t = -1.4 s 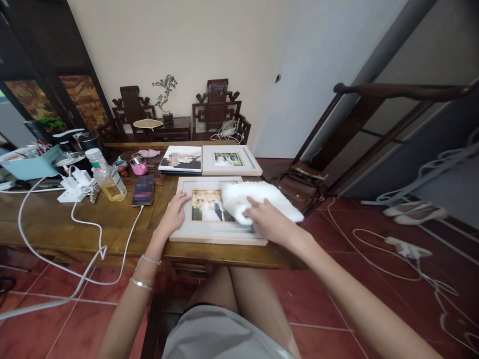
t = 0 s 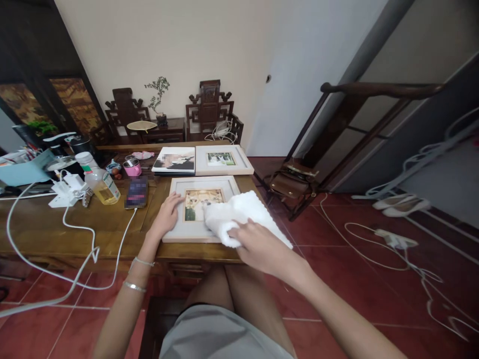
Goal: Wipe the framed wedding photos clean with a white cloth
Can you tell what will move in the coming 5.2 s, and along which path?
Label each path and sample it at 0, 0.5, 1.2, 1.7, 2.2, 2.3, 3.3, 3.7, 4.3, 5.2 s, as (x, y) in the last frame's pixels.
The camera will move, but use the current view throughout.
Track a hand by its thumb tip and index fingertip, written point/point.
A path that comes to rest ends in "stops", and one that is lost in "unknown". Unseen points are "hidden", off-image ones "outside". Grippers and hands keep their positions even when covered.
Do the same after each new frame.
white cloth: (243, 218) (228, 184) (231, 175) (237, 218) (229, 180) (230, 189) (225, 217) (219, 186) (218, 220) (215, 180)
left hand: (173, 210)/(186, 200) (173, 209)/(186, 200) (178, 206)/(185, 199) (181, 205)/(184, 197) (175, 208)/(184, 197) (175, 208)/(184, 197) (177, 206)/(185, 196) (177, 207)/(184, 198) (183, 204)/(183, 193) (174, 210)/(187, 199)
right hand: (245, 244)/(229, 243) (221, 200)/(213, 195) (226, 191)/(216, 185) (236, 241)/(223, 240) (224, 195)/(214, 190) (227, 207)/(215, 203) (224, 240)/(207, 239) (217, 201)/(200, 196) (227, 245)/(204, 247) (212, 193)/(206, 192)

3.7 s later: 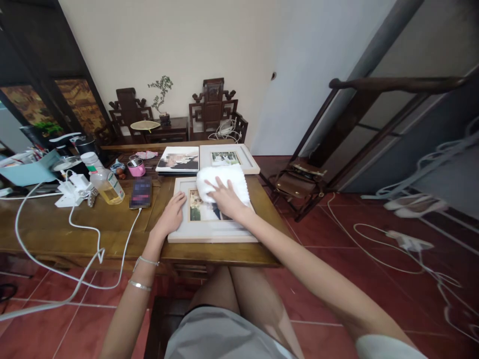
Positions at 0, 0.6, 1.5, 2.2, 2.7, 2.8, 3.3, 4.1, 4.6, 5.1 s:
white cloth: (224, 185) (224, 220) (220, 179) (247, 162) (251, 206) (254, 217) (217, 216) (239, 192) (237, 184) (244, 221)
right hand: (222, 200)/(204, 196) (233, 245)/(209, 247) (217, 192)/(211, 191) (268, 183)/(253, 183) (252, 224)/(238, 222) (258, 236)/(240, 233) (211, 241)/(199, 236) (238, 210)/(224, 208) (236, 199)/(221, 194) (250, 239)/(228, 239)

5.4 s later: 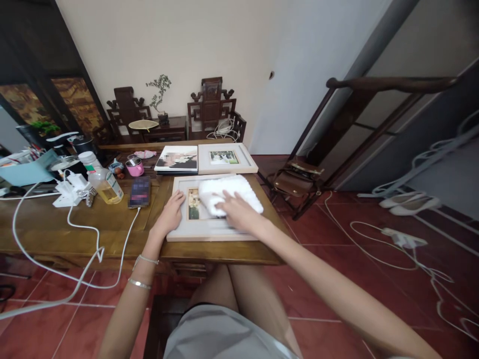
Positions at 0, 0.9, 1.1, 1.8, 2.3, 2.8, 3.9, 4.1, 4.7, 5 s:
white cloth: (228, 194) (222, 195) (223, 175) (221, 192) (207, 212) (240, 177) (250, 166) (235, 177) (248, 220) (239, 181)
left hand: (177, 207)/(187, 196) (178, 207)/(187, 196) (178, 208)/(187, 196) (180, 206)/(188, 197) (182, 198)/(186, 190) (179, 209)/(192, 197) stops
right hand: (232, 213)/(213, 207) (224, 214)/(205, 208) (223, 191)/(208, 189) (220, 208)/(204, 203) (212, 232)/(192, 235) (242, 198)/(232, 195) (255, 187)/(246, 184) (235, 187)/(228, 185) (250, 244)/(233, 239) (234, 198)/(224, 189)

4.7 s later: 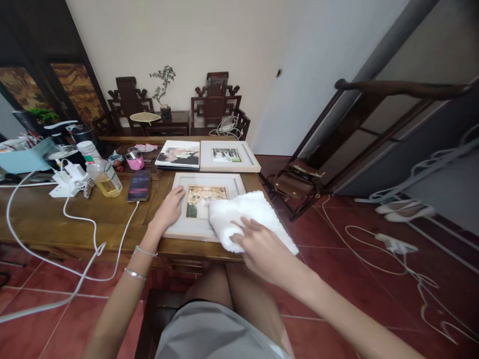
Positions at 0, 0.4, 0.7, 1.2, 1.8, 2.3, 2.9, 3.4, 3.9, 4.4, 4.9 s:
white cloth: (248, 219) (240, 180) (247, 205) (235, 185) (228, 225) (230, 176) (224, 175) (234, 205) (231, 181) (228, 226) (219, 172)
right hand: (249, 244)/(232, 238) (234, 196)/(224, 187) (242, 224)/(226, 220) (231, 200)/(216, 193) (240, 248)/(211, 242) (229, 190)/(215, 190) (246, 197)/(227, 195) (239, 224)/(218, 224) (227, 198)/(213, 190) (233, 254)/(207, 246) (214, 190)/(203, 185)

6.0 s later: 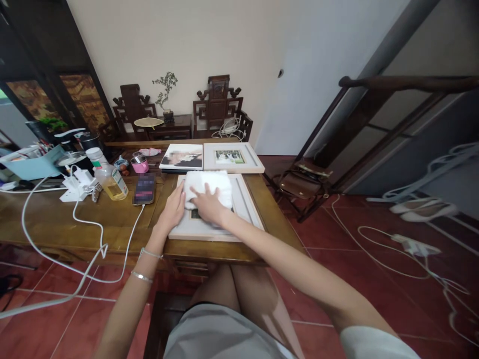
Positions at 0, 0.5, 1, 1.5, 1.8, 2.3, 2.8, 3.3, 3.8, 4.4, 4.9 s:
white cloth: (208, 188) (243, 212) (207, 165) (246, 177) (263, 216) (245, 175) (255, 224) (238, 176) (242, 216) (240, 214) (226, 186)
left hand: (185, 193)/(187, 181) (188, 200)/(193, 193) (180, 206)/(196, 195) stops
right hand: (204, 207)/(190, 202) (245, 233)/(227, 236) (207, 186)/(197, 185) (242, 187)/(235, 191) (265, 229)/(253, 237) (244, 187)/(234, 185) (259, 249)/(235, 241) (232, 190)/(223, 186) (240, 233)/(222, 227) (235, 231)/(218, 230) (221, 201)/(207, 194)

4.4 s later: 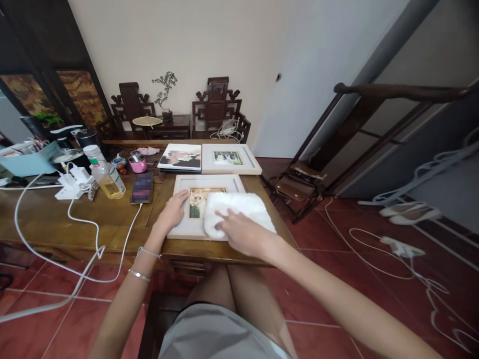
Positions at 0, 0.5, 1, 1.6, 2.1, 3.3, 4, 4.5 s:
white cloth: (237, 214) (224, 186) (217, 218) (207, 207) (239, 222) (250, 189) (244, 180) (226, 176)
left hand: (179, 205)/(192, 193) (179, 205)/(192, 193) (183, 203)/(192, 194) (177, 190)/(185, 186) (181, 200)/(189, 192) (178, 205)/(191, 195) stops
right hand: (233, 231)/(216, 230) (219, 201)/(205, 194) (223, 233)/(202, 235) (197, 227)/(187, 225) (231, 248)/(214, 240) (247, 205)/(233, 201) (235, 191)/(225, 187) (218, 189)/(213, 188)

